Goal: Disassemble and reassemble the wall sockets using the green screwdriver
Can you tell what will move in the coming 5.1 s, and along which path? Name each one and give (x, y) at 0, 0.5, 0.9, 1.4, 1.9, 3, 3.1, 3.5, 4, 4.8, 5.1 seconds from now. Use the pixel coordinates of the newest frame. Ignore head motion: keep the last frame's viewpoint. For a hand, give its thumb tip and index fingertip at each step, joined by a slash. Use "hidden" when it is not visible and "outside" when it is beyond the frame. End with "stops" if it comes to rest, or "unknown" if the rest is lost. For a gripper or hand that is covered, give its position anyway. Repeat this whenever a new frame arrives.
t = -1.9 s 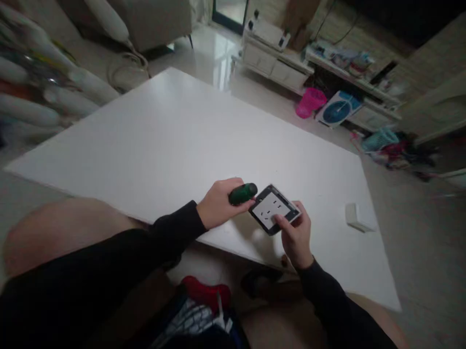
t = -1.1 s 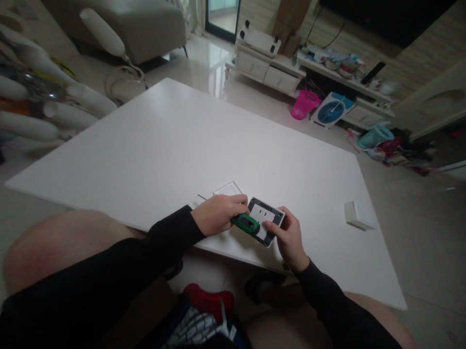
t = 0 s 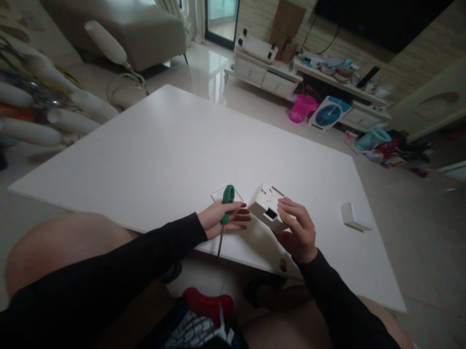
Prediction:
green screwdriver: (226, 207) (227, 206) (226, 207) (226, 206) (226, 207) (232, 205) (231, 204) (228, 201) (229, 199) (214, 182) (213, 173)
wall socket with white box and black rim: (269, 207) (273, 211) (302, 201) (290, 204) (268, 209) (262, 220) (263, 220) (255, 217) (256, 212) (255, 214) (256, 216)
white socket cover frame: (224, 195) (224, 195) (224, 195) (224, 195) (224, 195) (224, 195) (224, 195) (224, 195) (224, 195) (227, 197) (237, 181)
left hand: (244, 205)/(246, 206) (244, 205)/(247, 207) (244, 204)/(246, 207) (243, 204)/(247, 208) (243, 204)/(247, 206) (251, 220)/(249, 213) (251, 222)/(249, 212) (249, 211)/(244, 204) (246, 206)/(241, 202) (215, 189)/(211, 190) (225, 184)/(219, 185)
right hand: (272, 222)/(272, 213) (276, 223)/(282, 214) (292, 213)/(318, 202) (284, 217)/(305, 211) (266, 220)/(276, 206) (269, 217)/(271, 217) (268, 218)/(270, 215) (267, 219)/(265, 207) (269, 210)/(272, 202) (255, 231)/(264, 200) (251, 230)/(262, 198)

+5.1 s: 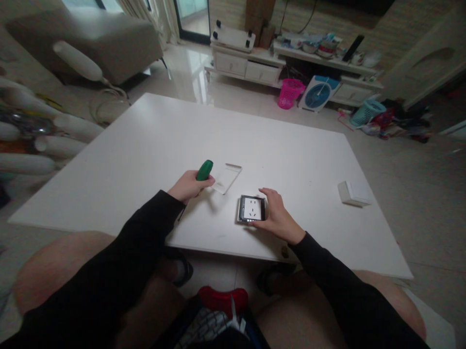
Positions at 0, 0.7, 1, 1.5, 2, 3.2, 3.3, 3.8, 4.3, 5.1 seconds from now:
green screwdriver: (202, 174) (236, 211) (235, 210) (221, 202) (218, 196) (225, 202) (223, 201) (222, 201) (225, 199) (234, 201)
white socket cover frame: (226, 178) (238, 208) (241, 209) (252, 202) (245, 211) (253, 216) (251, 210) (250, 211) (251, 208) (251, 207)
left hand: (216, 182)/(211, 184) (250, 228)/(246, 223) (250, 219)/(244, 218) (243, 203)/(233, 205) (239, 197)/(229, 202) (247, 213)/(237, 211) (246, 211)/(235, 209) (242, 204)/(232, 211) (241, 219)/(238, 199) (243, 225)/(244, 194)
right hand: (249, 224)/(255, 191) (238, 232)/(249, 194) (247, 227)/(253, 192) (250, 218)/(260, 189) (247, 229)/(253, 193) (257, 205)/(257, 200) (254, 210)/(257, 197) (250, 227)/(249, 200) (256, 224)/(253, 197) (251, 226)/(252, 199)

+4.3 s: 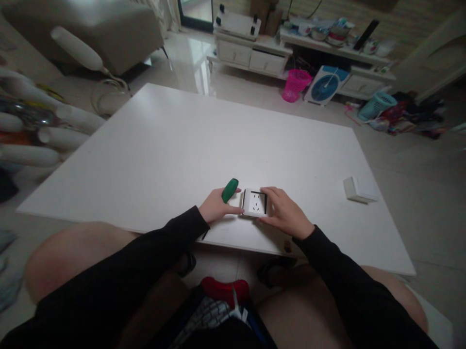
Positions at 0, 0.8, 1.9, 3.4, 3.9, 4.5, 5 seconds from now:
green screwdriver: (228, 193) (237, 196) (233, 196) (233, 190) (234, 194) stops
wall socket with white box and black rim: (255, 204) (255, 204) (257, 203) (354, 217) (356, 208) (354, 195) (361, 195)
white socket cover frame: (255, 203) (255, 202) (258, 203) (358, 214) (360, 206) (357, 193) (365, 193)
left hand: (244, 213)/(241, 193) (246, 219)/(248, 188) (243, 207)/(244, 184) (237, 198)/(240, 188) (238, 201)/(240, 192) (235, 203)/(234, 197) (231, 197)/(236, 194)
right hand: (259, 219)/(257, 192) (254, 220)/(256, 193) (256, 221)/(256, 197) (356, 232)/(350, 213) (357, 220)/(351, 205) (358, 206)/(349, 196) (337, 221)/(335, 223)

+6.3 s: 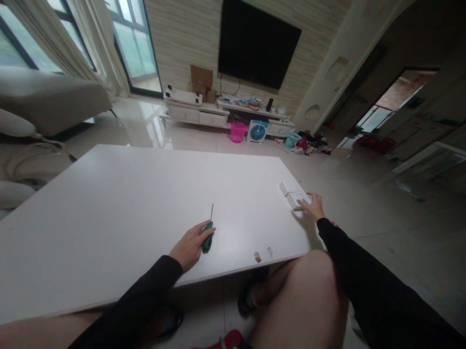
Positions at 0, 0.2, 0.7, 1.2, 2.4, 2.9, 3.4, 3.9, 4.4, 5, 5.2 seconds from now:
green screwdriver: (208, 234) (208, 233) (208, 235) (206, 236) (193, 233) (193, 232) (203, 251) (219, 278) (248, 211) (248, 195) (250, 199)
wall socket with white box and black rim: (297, 201) (296, 200) (296, 201) (258, 206) (212, 228) (208, 227) (208, 227) (208, 227) (212, 230) (216, 229) (214, 235)
white socket cover frame: (299, 198) (297, 197) (297, 199) (260, 204) (214, 229) (223, 218) (231, 214) (227, 212) stops
left hand: (197, 242)/(214, 230) (198, 243)/(215, 230) (197, 245)/(214, 236) (198, 246)/(215, 235) (191, 242)/(199, 232) (189, 241)/(198, 230) (205, 250)/(211, 248) (222, 276)/(226, 269) (218, 251)/(219, 228) (218, 249)/(217, 225) (215, 253)/(215, 222)
right hand: (297, 199)/(305, 194) (290, 202)/(300, 194) (293, 205)/(302, 196) (260, 216)/(262, 196) (217, 243)/(217, 223) (225, 224)/(229, 210) (234, 218)/(235, 206) (220, 260)/(209, 240) (236, 214)/(236, 207) (235, 203)/(245, 197) (237, 206)/(248, 198)

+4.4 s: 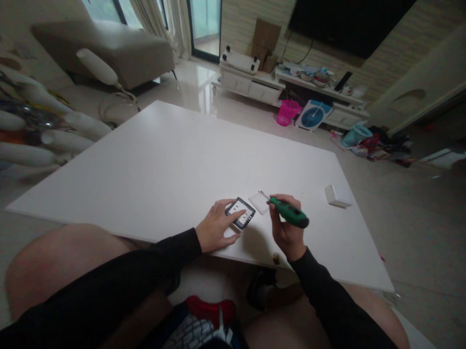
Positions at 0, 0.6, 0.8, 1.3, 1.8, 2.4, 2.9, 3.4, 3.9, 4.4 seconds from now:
green screwdriver: (287, 210) (291, 191) (292, 196) (283, 202) (280, 202) (279, 204) (277, 205) (276, 205) (279, 206) (276, 202)
right hand: (271, 208)/(273, 200) (272, 195)/(286, 192) (274, 199)/(289, 194) (266, 207)/(278, 203) (264, 208)/(278, 201) (262, 211)/(277, 202) (261, 211)/(276, 202) (261, 212)/(271, 199) stops

